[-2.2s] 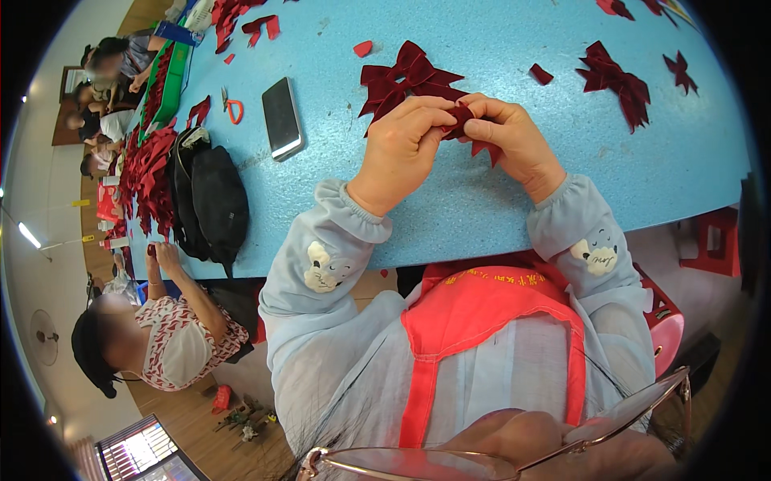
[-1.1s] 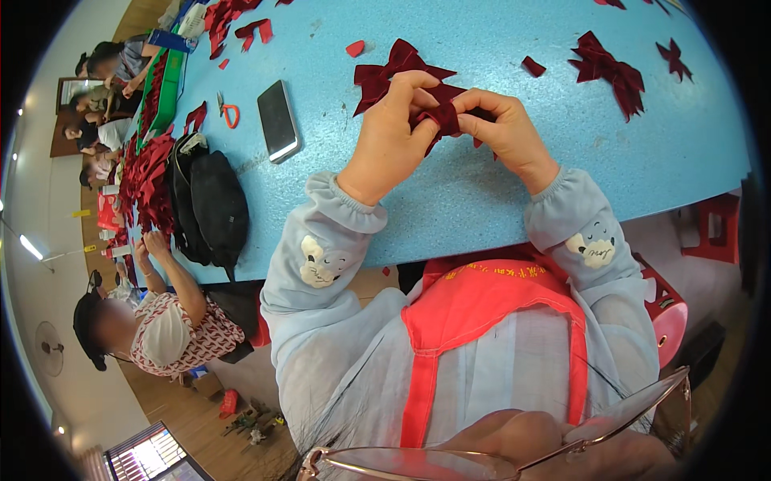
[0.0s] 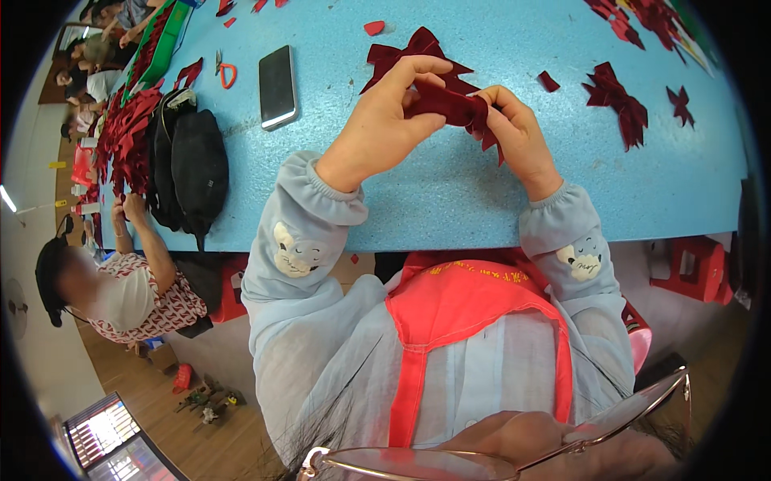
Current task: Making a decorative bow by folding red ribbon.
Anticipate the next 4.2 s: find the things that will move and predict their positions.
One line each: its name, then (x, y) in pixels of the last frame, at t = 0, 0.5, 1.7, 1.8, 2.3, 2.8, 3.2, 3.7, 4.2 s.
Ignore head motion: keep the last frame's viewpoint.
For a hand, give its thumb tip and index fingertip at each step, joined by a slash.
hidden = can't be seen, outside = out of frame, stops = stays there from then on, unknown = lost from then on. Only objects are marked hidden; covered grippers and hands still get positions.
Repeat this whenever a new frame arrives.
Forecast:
dark red velvet ribbon bow: (464, 112) (487, 103) (493, 106) (494, 103) (495, 104) (491, 111) (495, 110) (476, 120) (464, 120)
left hand: (448, 121)/(452, 71) (468, 108)/(473, 99) (459, 99)/(459, 100) (467, 115)/(469, 112) (476, 119)/(477, 110) (476, 120)/(475, 109) (481, 125)/(475, 113) (467, 124)/(468, 116) (461, 131)/(463, 119)
right hand: (487, 109)/(475, 111) (499, 96)/(479, 92) (501, 101)/(481, 98) (504, 100)/(485, 98) (505, 101)/(485, 100) (497, 108)/(478, 104) (499, 108)/(484, 103) (487, 113)/(482, 108) (485, 115)/(479, 112)

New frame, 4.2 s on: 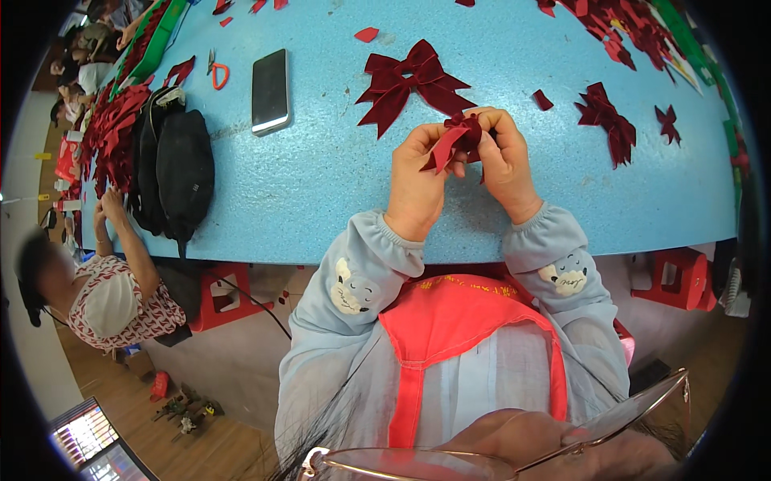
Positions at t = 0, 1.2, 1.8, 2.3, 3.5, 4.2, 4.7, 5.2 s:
dark red velvet ribbon bow: (461, 136) (458, 140) (452, 141) (452, 139) (478, 150) (470, 159) (461, 150) (470, 157)
left hand: (458, 146)/(461, 135) (448, 149)/(452, 135) (444, 143)/(447, 131) (437, 137)/(443, 128) (459, 144)/(465, 139) (453, 155)/(450, 152) (436, 145)/(440, 142) (451, 151)/(444, 134)
right hand: (482, 131)/(476, 129) (472, 142)/(472, 139) (473, 138)/(469, 139) (472, 136)/(466, 134) (491, 141)/(477, 136) (490, 143)/(480, 137) (496, 146)/(485, 146) (497, 150)/(494, 150)

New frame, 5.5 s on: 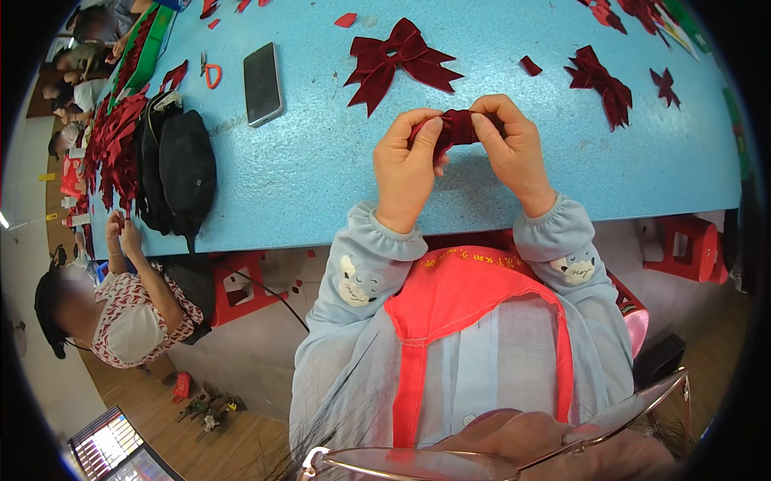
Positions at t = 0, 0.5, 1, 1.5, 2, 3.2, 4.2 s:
dark red velvet ribbon bow: (454, 127) (456, 134) (459, 149) (453, 134) (463, 142) (454, 132) (467, 136)
left hand: (443, 127)/(444, 117) (439, 119)/(441, 113) (452, 144)/(455, 132) (439, 129)/(435, 116) (458, 136)/(458, 123) (443, 118)/(451, 125) (455, 127)/(456, 126)
right hand: (480, 116)/(477, 115) (480, 123)/(477, 123) (475, 132)/(470, 127) (474, 137)/(469, 119) (471, 128)/(467, 130) (466, 137)/(469, 128) (478, 127)/(476, 127)

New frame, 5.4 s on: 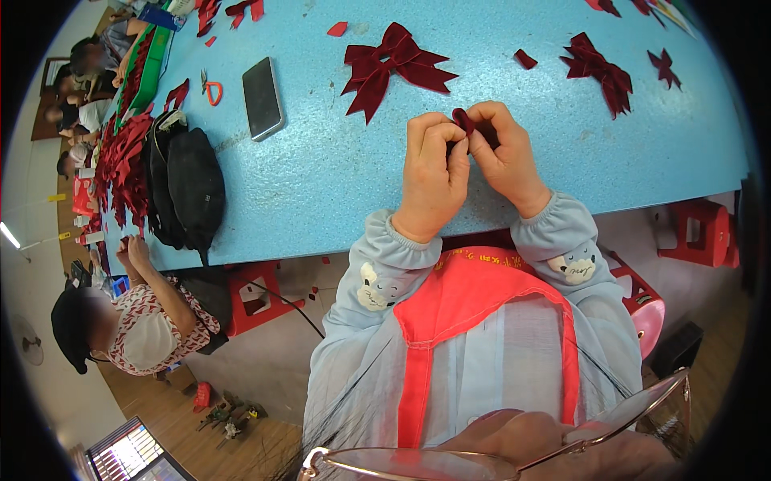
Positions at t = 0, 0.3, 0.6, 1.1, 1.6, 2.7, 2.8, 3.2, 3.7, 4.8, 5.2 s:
dark red velvet ribbon bow: (464, 124) (465, 125) (465, 126) (477, 108) (471, 109) (477, 128) (476, 126) (481, 120) (480, 130) (488, 138) (497, 148)
left hand: (465, 141)/(461, 132) (465, 143)/(464, 134) (443, 144)/(435, 134) (472, 135)/(456, 117) (458, 124)/(455, 111) (450, 119)/(448, 121) (449, 119)/(447, 121) (446, 121)/(443, 121) (442, 128)/(444, 128) (473, 138)/(468, 122) (484, 139)/(481, 137)
right hand: (473, 130)/(470, 118) (474, 127)/(466, 110) (485, 115)/(479, 101) (498, 107)/(496, 97) (491, 108)/(493, 103) (494, 110)/(480, 100) (495, 110)/(483, 101) (507, 107)/(500, 98) (501, 111)/(492, 105) (507, 123)/(502, 117) (509, 133)/(505, 132)

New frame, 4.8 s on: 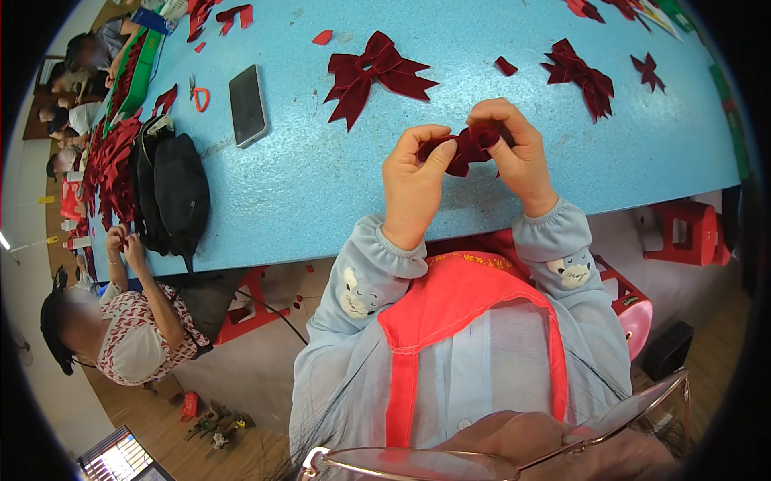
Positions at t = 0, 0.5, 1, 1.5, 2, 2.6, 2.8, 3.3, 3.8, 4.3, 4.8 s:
dark red velvet ribbon bow: (467, 144) (477, 153) (497, 122) (491, 129) (488, 127) (484, 127) (483, 127) (482, 128) (481, 128) (475, 131) (473, 126)
left hand: (453, 145)/(448, 128) (463, 144)/(461, 143) (463, 157)/(453, 147) (480, 151)/(468, 128) (468, 145)/(458, 127) (472, 149)/(468, 137) (470, 149)/(466, 136) (463, 147)/(463, 136) (468, 146)/(464, 134) (463, 145)/(458, 130) (444, 141)/(436, 126)
right hand: (486, 129)/(481, 123) (487, 139)/(484, 137) (524, 109)/(513, 106) (514, 119)/(508, 110) (513, 123)/(509, 112) (510, 118)/(503, 109) (508, 118)/(501, 109) (507, 119)/(498, 113) (508, 109)/(492, 109) (505, 112)/(487, 112) (498, 108)/(485, 106)

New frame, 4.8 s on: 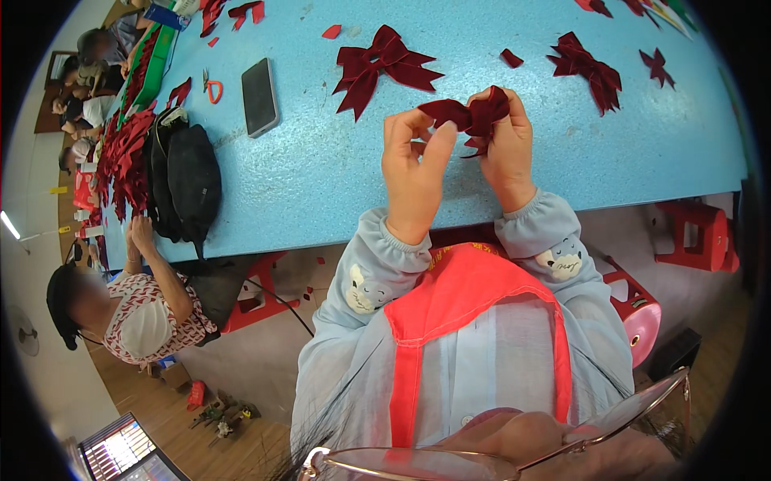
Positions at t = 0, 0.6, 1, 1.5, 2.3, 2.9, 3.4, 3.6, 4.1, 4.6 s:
dark red velvet ribbon bow: (473, 117) (479, 127) (452, 132) (480, 123) (481, 121) (478, 120) (484, 122) (487, 125) (458, 126) (466, 125)
left hand: (444, 131)/(437, 116) (458, 139)/(464, 134) (448, 143)/(452, 131) (468, 148)/(459, 127) (466, 138)/(468, 132) (462, 116)/(467, 115) (456, 105)/(464, 110) (455, 108)/(463, 113) (430, 107)/(440, 111) (429, 111)/(444, 112)
right hand: (499, 99)/(486, 98) (499, 108)/(490, 103) (473, 119)/(463, 112) (489, 107)/(485, 100) (499, 103)/(489, 100) (494, 113)/(490, 107) (512, 117)/(509, 101) (515, 119)/(513, 101) (480, 116)/(481, 107) (488, 110)/(487, 101)

